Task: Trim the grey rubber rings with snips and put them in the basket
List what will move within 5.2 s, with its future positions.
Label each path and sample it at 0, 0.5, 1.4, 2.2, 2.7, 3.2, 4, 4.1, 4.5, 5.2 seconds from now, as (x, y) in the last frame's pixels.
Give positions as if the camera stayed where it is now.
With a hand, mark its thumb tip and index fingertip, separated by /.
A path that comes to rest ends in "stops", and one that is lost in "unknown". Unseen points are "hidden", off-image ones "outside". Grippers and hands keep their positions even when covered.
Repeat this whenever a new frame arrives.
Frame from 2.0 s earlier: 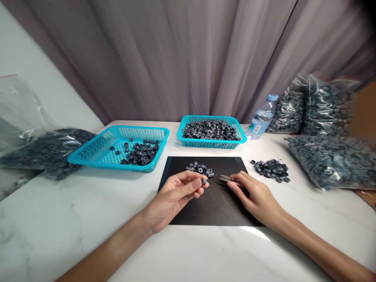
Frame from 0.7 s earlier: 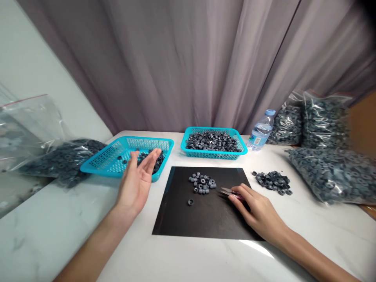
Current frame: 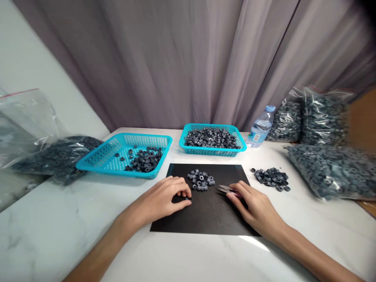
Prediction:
grey rubber ring: (189, 198) (198, 196) (209, 197) (212, 199) (212, 199) (211, 198) (210, 192) (209, 187) (206, 187) (204, 186)
left hand: (191, 203)/(192, 202) (199, 201)/(202, 198) (210, 201)/(209, 196) (211, 202)/(214, 196) (211, 201)/(217, 197) (211, 199)/(211, 197) (208, 189)/(211, 191) (207, 187)/(210, 188) (206, 183)/(206, 190) (203, 186)/(204, 189)

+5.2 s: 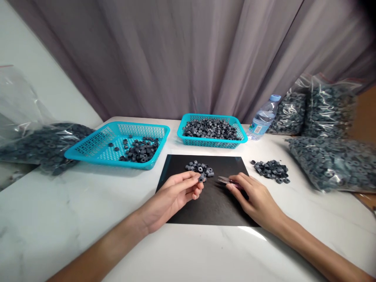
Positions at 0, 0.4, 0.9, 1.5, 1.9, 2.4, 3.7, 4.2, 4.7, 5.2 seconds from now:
small snips with pink handle: (229, 182) (234, 193) (238, 199) (240, 199) (241, 186) (236, 196) (237, 199) (235, 199) (234, 200) (239, 195)
grey rubber ring: (202, 178) (211, 189) (222, 200) (221, 198) (220, 196) stops
left hand: (201, 177)/(202, 180) (211, 186)/(211, 195) (222, 197)/(222, 210) (222, 196)/(227, 196) (222, 195)/(225, 191) (218, 190)/(223, 187) (222, 197)/(226, 193) (219, 193)/(224, 190) (222, 196)/(224, 194) (219, 193)/(225, 188)
right hand: (230, 187)/(229, 185) (235, 198)/(228, 181) (225, 202)/(225, 203) (225, 201)/(231, 207) (237, 189)/(232, 191) (239, 201)/(231, 184) (240, 203)/(230, 185) (238, 204)/(228, 187) (236, 206)/(228, 190) (241, 200)/(233, 185)

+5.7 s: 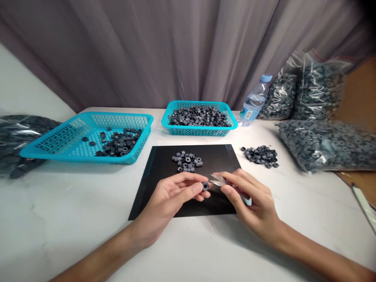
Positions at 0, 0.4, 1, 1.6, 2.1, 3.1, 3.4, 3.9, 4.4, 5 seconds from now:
small snips with pink handle: (224, 183) (225, 182) (225, 182) (224, 185) (222, 187) (221, 189) stops
left hand: (203, 184)/(209, 183) (203, 186)/(207, 177) (206, 192)/(203, 184) (203, 187)/(202, 183) (203, 188)/(202, 179) (204, 191)/(204, 187) (205, 192)/(205, 188) stops

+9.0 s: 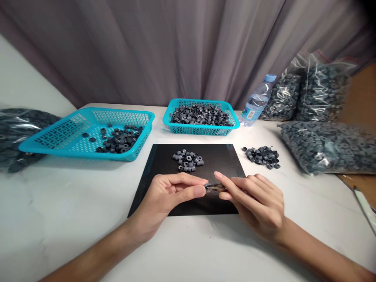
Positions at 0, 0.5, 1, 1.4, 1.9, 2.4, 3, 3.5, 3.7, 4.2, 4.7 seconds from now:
small snips with pink handle: (221, 188) (221, 189) (223, 189) (221, 189) (221, 189) (221, 191) (225, 190) (221, 191) (221, 190) (229, 177) (220, 176)
left hand: (205, 189)/(206, 185) (204, 190)/(207, 186) (205, 190)/(207, 188) (206, 191)/(208, 188) (206, 189)/(208, 189) (206, 189)/(210, 193) (206, 188)/(209, 188) (206, 189)/(209, 188) (205, 188)/(209, 188) (203, 184)/(205, 184) (120, 130)/(123, 123)
right hand: (226, 191)/(217, 175) (226, 191)/(218, 171) (228, 192)/(223, 172) (226, 192)/(219, 172) (225, 194)/(219, 177) (225, 195)/(219, 175) (228, 194)/(224, 174) (224, 195)/(219, 174) (225, 193)/(221, 174) (232, 180)/(226, 164) (223, 180)/(215, 165)

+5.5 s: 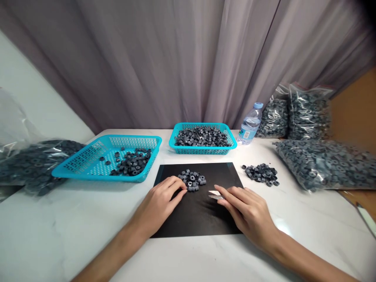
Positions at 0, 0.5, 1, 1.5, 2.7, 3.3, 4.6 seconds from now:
small snips with pink handle: (222, 196) (224, 194) (226, 203) (225, 192) (228, 209) (228, 215) (229, 196)
grey rubber ring: hidden (197, 192) (208, 202) (204, 197) (210, 211) (212, 213) (214, 212)
left hand: (185, 190)/(187, 194) (198, 191)/(193, 194) (210, 202)/(208, 206) (203, 194)/(203, 201) (213, 203)/(212, 219) (213, 203)/(212, 221) (217, 220)/(216, 211)
right hand: (223, 200)/(216, 188) (225, 198)/(216, 193) (216, 206)/(220, 207) (221, 195)/(217, 194) (216, 213)/(218, 212) (219, 217)/(215, 213) (222, 197)/(220, 191)

